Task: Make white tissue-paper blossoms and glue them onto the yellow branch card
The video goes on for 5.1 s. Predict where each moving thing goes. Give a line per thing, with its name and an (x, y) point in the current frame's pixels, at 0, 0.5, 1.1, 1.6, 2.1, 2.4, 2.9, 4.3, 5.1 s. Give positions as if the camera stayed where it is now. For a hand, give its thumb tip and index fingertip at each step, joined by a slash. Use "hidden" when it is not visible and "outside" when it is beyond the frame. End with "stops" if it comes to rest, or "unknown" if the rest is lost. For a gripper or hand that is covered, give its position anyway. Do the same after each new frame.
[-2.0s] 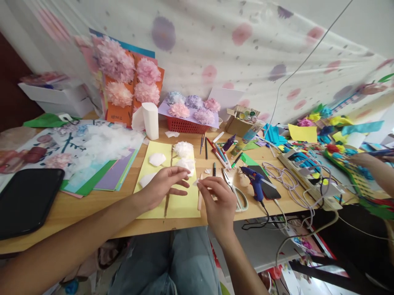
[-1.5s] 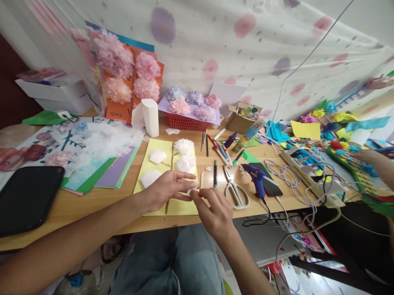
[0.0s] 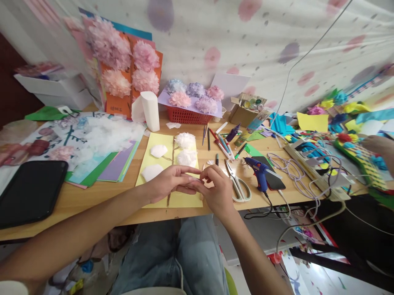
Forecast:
wooden craft stick: (202, 168) (202, 168) (202, 168) (202, 168) (202, 168) (202, 168) (202, 168) (202, 170) (189, 157)
small white tissue piece: (194, 181) (192, 179) (194, 176) (192, 174) (194, 172) (193, 171) (186, 162) (186, 164) hidden
left hand: (198, 180)/(203, 174) (196, 174)/(200, 172) (198, 175)/(194, 179) (198, 173)/(194, 176) (197, 172)/(196, 176) (198, 172)/(196, 174) (186, 163)/(186, 164) (184, 163)/(183, 166) (182, 171)/(178, 157)
right hand: (194, 177)/(202, 183) (196, 179)/(196, 181) (195, 176)/(196, 180) (195, 178)/(192, 179) (200, 180)/(196, 173) (195, 170)/(193, 172) (204, 206)/(197, 191) (210, 173)/(202, 174) (190, 148)/(197, 162)

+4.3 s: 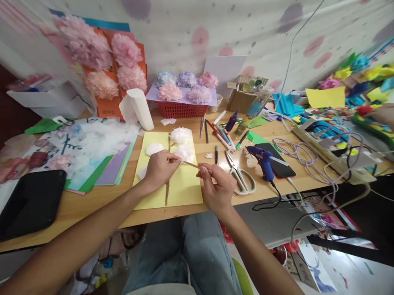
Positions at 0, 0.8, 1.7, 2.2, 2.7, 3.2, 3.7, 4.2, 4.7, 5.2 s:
wooden craft stick: (193, 165) (180, 152) (186, 148) (197, 187) stops
small white tissue piece: hidden hidden hidden hidden hidden hidden (90, 142) (184, 162) stops
left hand: (180, 159)/(180, 163) (179, 167)/(174, 154) (180, 169)/(173, 150) (151, 151)/(154, 146) (96, 153)/(98, 153) (98, 151)/(102, 149) (91, 141)/(90, 142) (190, 159)/(187, 160) (185, 162)/(182, 162) (183, 159)/(180, 158)
right hand: (204, 168)/(197, 170) (181, 143)/(189, 157) (190, 138)/(191, 152) (199, 186)/(196, 180) (198, 186)/(197, 181) (198, 186)/(197, 183) (200, 186)/(198, 182) (181, 161)/(183, 156) (180, 162)/(185, 162) (185, 162)/(184, 160)

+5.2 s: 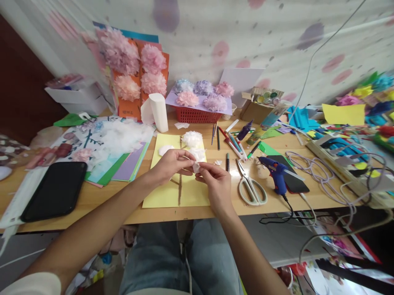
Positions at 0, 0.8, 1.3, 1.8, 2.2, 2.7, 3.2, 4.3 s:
wooden craft stick: (210, 193) (210, 193) (210, 193) (210, 193) (210, 193) (210, 193) (210, 193) (207, 168)
small white tissue piece: (196, 167) (195, 169) (199, 168) (197, 172) (197, 169) (201, 171) (189, 158) (193, 162)
left hand: (198, 164)/(195, 162) (199, 168)/(199, 160) (201, 172)/(199, 171) (200, 170)/(198, 168) (201, 167)/(199, 164) (204, 171)/(201, 169) (188, 161)/(187, 165) (190, 162)/(192, 167)
right hand: (200, 167)/(198, 165) (197, 169)/(198, 169) (199, 168)/(199, 167) (201, 172)/(198, 172) (206, 175)/(198, 171) (200, 171)/(201, 177) (214, 198)/(208, 185) (214, 170)/(210, 172)

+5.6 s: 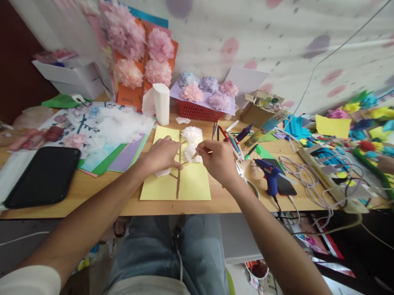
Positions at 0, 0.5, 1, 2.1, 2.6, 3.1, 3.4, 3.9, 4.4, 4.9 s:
blue hot glue gun: (269, 172) (269, 172) (269, 172) (269, 172) (269, 172) (269, 172) (269, 172) (267, 174) (263, 182) (222, 183)
wooden craft stick: (196, 154) (198, 156) (212, 190) (212, 185) stops
left hand: (182, 167)/(177, 157) (181, 167)/(177, 157) (181, 166)/(178, 156) (180, 142)/(180, 148) (187, 175)/(188, 174) (189, 198)/(191, 184) (190, 198)/(191, 184) (185, 199)/(186, 186) (192, 164)/(193, 165) (188, 160)/(194, 159)
right hand: (200, 148)/(198, 155) (205, 151)/(202, 157) (219, 188)/(209, 181) unknown

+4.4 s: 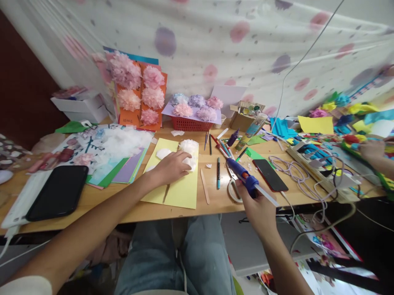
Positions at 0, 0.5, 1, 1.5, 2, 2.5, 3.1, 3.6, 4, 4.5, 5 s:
blue hot glue gun: (246, 178) (212, 183) (203, 176) (202, 173) (200, 173) (201, 174) (199, 177) (199, 175) (197, 177) (200, 178) (240, 180)
right hand: (239, 182)/(241, 190) (210, 189)/(210, 195) (203, 182)/(204, 187) (201, 179)/(203, 184) (201, 179)/(201, 182) (201, 180)/(202, 181) (200, 182)/(202, 186) (201, 182)/(203, 185) (200, 183)/(202, 186) (203, 185)/(204, 187) (241, 185)/(236, 186)

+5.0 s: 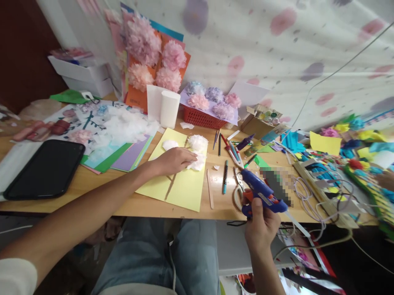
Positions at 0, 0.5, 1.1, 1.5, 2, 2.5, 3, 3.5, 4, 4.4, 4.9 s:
blue hot glue gun: (261, 193) (273, 188) stops
small white tissue piece: hidden hidden hidden (144, 136) (189, 158) (203, 183) (203, 185) (202, 185) (203, 183) (203, 181) (202, 190)
left hand: (190, 162)/(198, 163) (188, 151)/(196, 150) (131, 134)/(132, 132) (141, 137)/(144, 139) (191, 151)/(187, 151) (213, 179)/(208, 179) (207, 184)/(207, 180) (206, 183)/(205, 175) (208, 183)/(205, 176) (209, 179)/(206, 177) (208, 189)/(206, 177)
right hand: (255, 197)/(246, 194) (266, 189)/(262, 193) (254, 188)/(264, 196) (270, 203)/(282, 202) (235, 198)/(235, 187) (207, 181)/(207, 184) (210, 185)/(207, 185) (212, 189)/(206, 184) (205, 180)/(204, 185) (207, 186)/(202, 183) (208, 189)/(206, 190)

